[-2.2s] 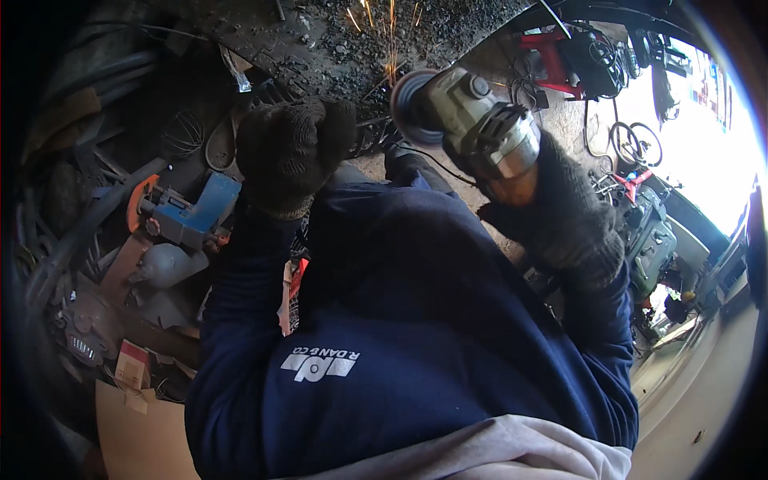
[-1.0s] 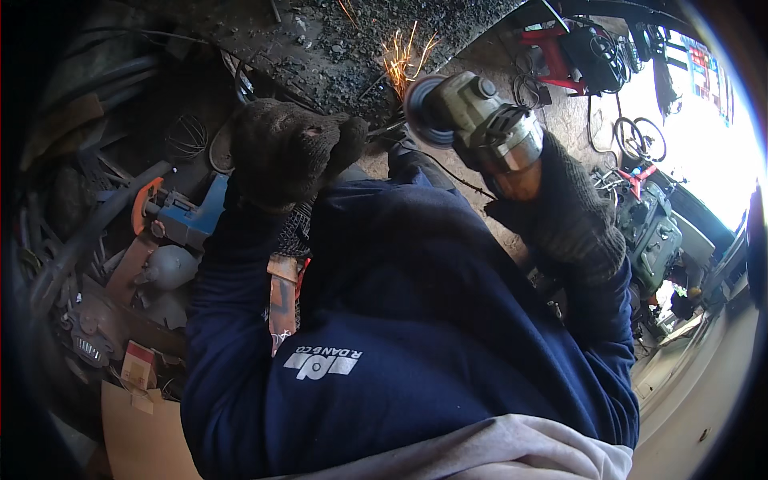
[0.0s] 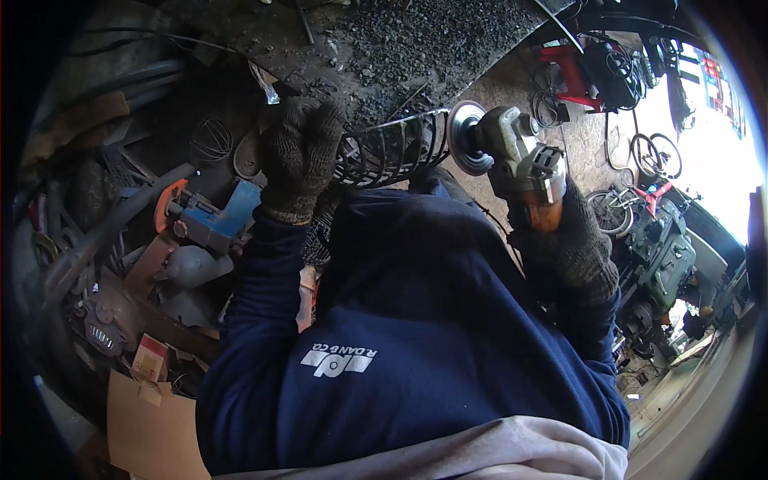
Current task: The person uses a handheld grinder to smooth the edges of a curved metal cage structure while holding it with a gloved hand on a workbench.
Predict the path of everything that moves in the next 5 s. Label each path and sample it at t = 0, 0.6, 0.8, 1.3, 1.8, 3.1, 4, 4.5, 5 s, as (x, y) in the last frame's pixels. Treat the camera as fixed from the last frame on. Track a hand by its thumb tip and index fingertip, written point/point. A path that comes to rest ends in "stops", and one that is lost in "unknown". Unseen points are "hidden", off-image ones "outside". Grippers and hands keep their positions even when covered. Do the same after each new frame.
orange and grey angle grinder: (528, 166) (536, 172) (536, 172) (549, 185) (564, 186) (541, 182) (487, 179) stops
curved metal wire cage: (390, 149) (370, 152) (375, 135) (397, 132) (403, 132) (411, 158) (389, 161) stops
left hand: (336, 107)/(326, 111) (282, 111)/(283, 114) (288, 109)/(289, 107) (335, 135)/(340, 122) (346, 146)/(331, 143) (374, 155)/(360, 147) (366, 124)/(349, 121) (361, 124)/(342, 120) (359, 128)/(341, 123)
right hand: (516, 239)/(526, 164) (520, 239)/(525, 170) (519, 244)/(529, 172) (535, 249)/(543, 186) (555, 241)/(553, 187) (539, 237)/(541, 185) (484, 246)/(499, 176) stops

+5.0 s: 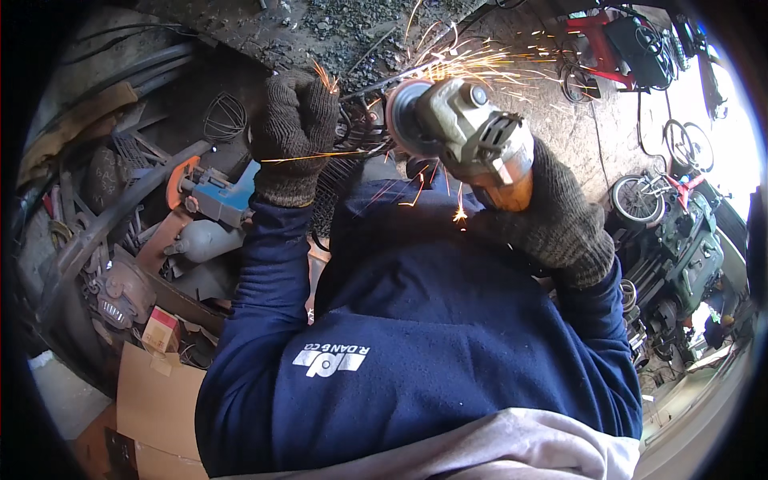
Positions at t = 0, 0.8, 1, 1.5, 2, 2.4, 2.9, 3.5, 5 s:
orange and grey angle grinder: (482, 139) (466, 148) (493, 143) (473, 137) (476, 131) (485, 121) (482, 131) (476, 140) (484, 140)
curved metal wire cage: (366, 115) (364, 114) (370, 120) (333, 128) (338, 120) (343, 118) (349, 117) (360, 111) (365, 111)
left hand: (331, 86)/(312, 83) (337, 82)/(318, 80) (338, 82)/(318, 77) (340, 55)/(320, 52) (350, 52)/(328, 48) (354, 50)/(325, 49) (339, 55)/(326, 53) (346, 64)/(333, 48) (344, 57)/(338, 29)
right hand: (481, 220)/(500, 129) (478, 226)/(493, 131) (491, 218)/(508, 133) (487, 195)/(495, 116) (500, 191)/(496, 108) (505, 184)/(503, 100) (496, 197)/(498, 115) (481, 216)/(490, 124) (483, 215)/(495, 129)

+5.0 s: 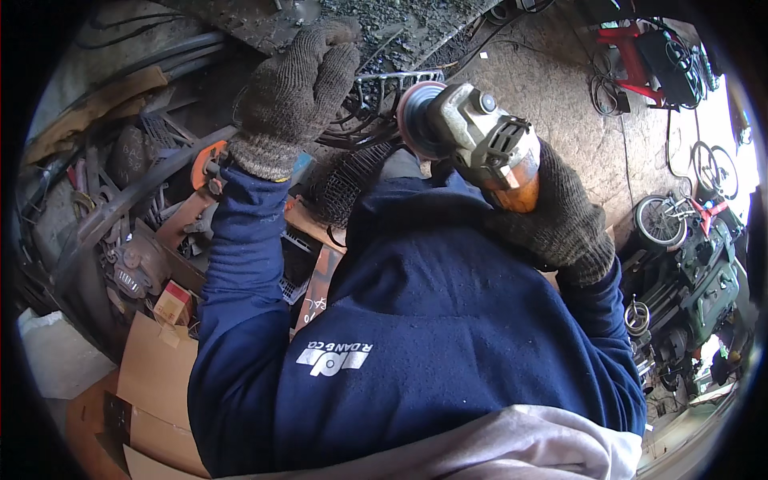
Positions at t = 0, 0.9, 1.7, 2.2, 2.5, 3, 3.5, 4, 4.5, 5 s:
orange and grey angle grinder: (492, 144) (466, 146) (466, 141) (480, 130) (485, 130) (471, 130) (489, 121) (476, 122) (489, 126) (513, 121)
left hand: (355, 56)/(349, 30) (356, 47)/(355, 9) (354, 49)/(358, 11) (352, 49)/(353, 14) (355, 49)/(359, 12) (352, 48)/(353, 10) (355, 47)/(358, 10) (355, 47)/(357, 8) (359, 47)/(359, 8) (348, 53)/(338, 18)
right hand: (486, 219)/(506, 133) (471, 222)/(491, 126) (475, 206)/(487, 125) (480, 197)/(495, 111) (488, 199)/(499, 112) (484, 198)/(498, 108) (484, 190)/(506, 106) (484, 192)/(503, 108) (485, 194)/(504, 110) (502, 193)/(528, 111)

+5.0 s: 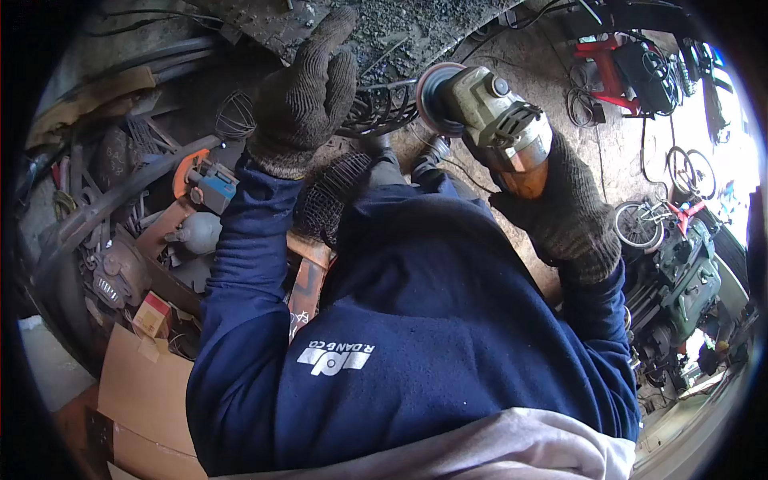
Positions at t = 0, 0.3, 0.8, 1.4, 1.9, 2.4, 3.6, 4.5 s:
orange and grey angle grinder: (504, 126) (475, 127) (491, 128) (503, 145) (468, 137) (520, 153) (582, 157) (587, 150)
curved metal wire cage: (378, 107) (368, 112) (374, 111) (378, 114) (361, 116) (367, 127) outside outside
left hand: (355, 56)/(350, 22) (349, 59)/(344, 24) (352, 56)/(350, 21) (357, 51)/(361, 14) (357, 51)/(359, 14) (346, 56)/(345, 39) unknown
right hand: (494, 193)/(517, 118) (482, 193)/(499, 114) (493, 191)/(514, 109) (491, 216)/(513, 142) (471, 213)/(485, 134) (516, 226)/(527, 153) (579, 193)/(559, 158) (585, 190)/(562, 152)

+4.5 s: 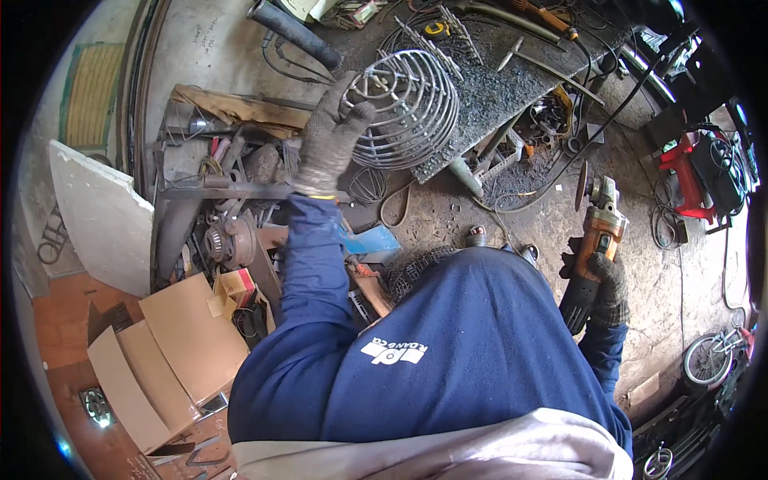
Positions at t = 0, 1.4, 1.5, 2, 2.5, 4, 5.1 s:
orange and grey angle grinder: (602, 226) (603, 212) (600, 213) (546, 209) (513, 209) (501, 207) (505, 207)
curved metal wire cage: (398, 110) (438, 167) (444, 192) (446, 181) (442, 189) stops
left hand: (373, 109)/(355, 85) (403, 121)/(398, 137) (416, 157)/(407, 165) (423, 163)/(414, 168) stops
right hand: (594, 259)/(586, 234) (597, 247)/(587, 220) (594, 250)/(585, 220) (539, 259)/(551, 209) (499, 265)/(526, 203) (494, 253)/(514, 196) (497, 255)/(519, 200)

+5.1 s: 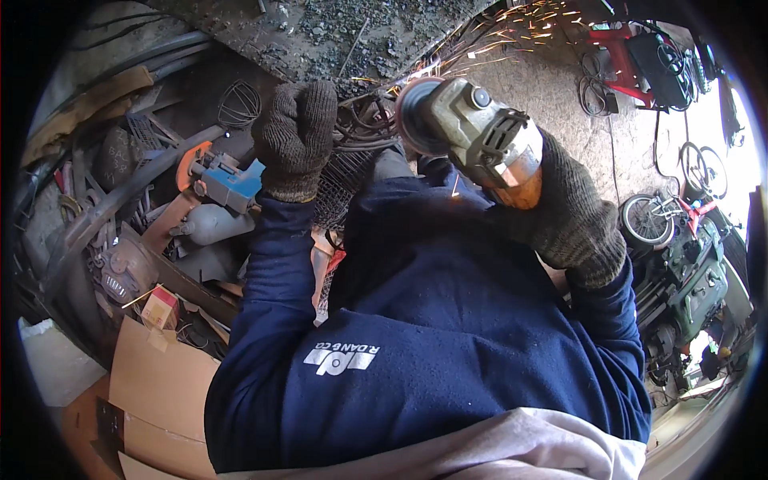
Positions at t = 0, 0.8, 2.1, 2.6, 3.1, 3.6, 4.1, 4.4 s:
orange and grey angle grinder: (488, 139) (497, 137) (477, 132) (470, 131) (472, 128) (540, 138) (597, 148) (604, 157)
curved metal wire cage: (366, 118) (372, 114) (301, 114) (300, 111) (304, 106) (298, 120) (313, 137) (372, 137)
left hand: (329, 86)/(313, 93) (331, 88)/(312, 91) (292, 37)/(325, 23) (288, 39)/(325, 24) (285, 40)/(325, 25) (252, 47)/(263, 27) (167, 80)/(182, 34) (156, 84)/(180, 58)
right hand: (491, 216)/(507, 127) (499, 213)/(518, 128) (494, 202)/(499, 113) (494, 199)/(492, 108) (494, 199)/(491, 108) (540, 205)/(532, 143) (596, 184)/(569, 142) (599, 182)/(575, 151)

